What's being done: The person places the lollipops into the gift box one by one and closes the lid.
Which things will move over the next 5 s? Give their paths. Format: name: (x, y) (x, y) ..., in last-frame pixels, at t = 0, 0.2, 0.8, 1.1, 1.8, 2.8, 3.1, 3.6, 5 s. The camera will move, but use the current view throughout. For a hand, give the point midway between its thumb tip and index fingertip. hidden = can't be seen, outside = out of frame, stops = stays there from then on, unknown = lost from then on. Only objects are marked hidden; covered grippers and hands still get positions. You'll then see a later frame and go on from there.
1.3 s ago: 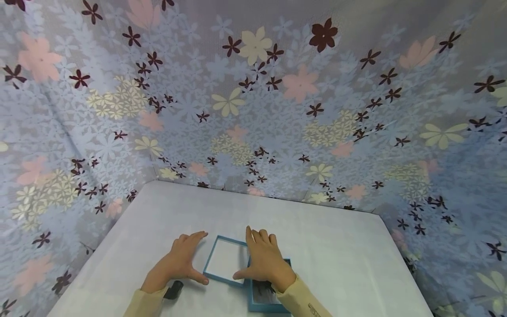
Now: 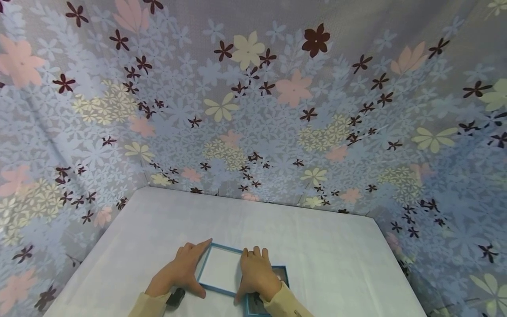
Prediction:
blue square gift box lid: (221, 269) (221, 269) (222, 261) (231, 257) (239, 258) (250, 267) (259, 264) (265, 268) hidden
left hand: (217, 264) (218, 264) (219, 256) (225, 253) (234, 250) (233, 258) (243, 260) (249, 268) unknown
right hand: (246, 273) (246, 273) (247, 261) (256, 255) (261, 263) (280, 275) (288, 269) (292, 271) unknown

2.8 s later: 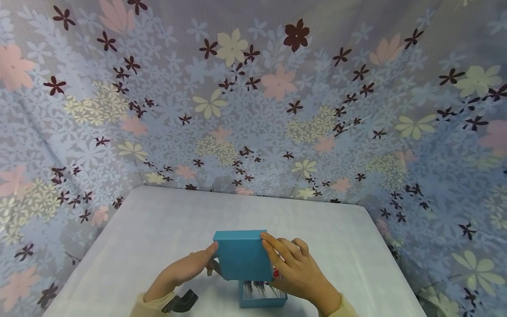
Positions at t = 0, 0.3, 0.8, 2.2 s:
blue square gift box lid: (242, 255) (250, 251) (256, 255) hidden
left hand: (227, 249) (235, 248) (241, 256) unknown
right hand: (271, 261) (278, 255) (282, 257) unknown

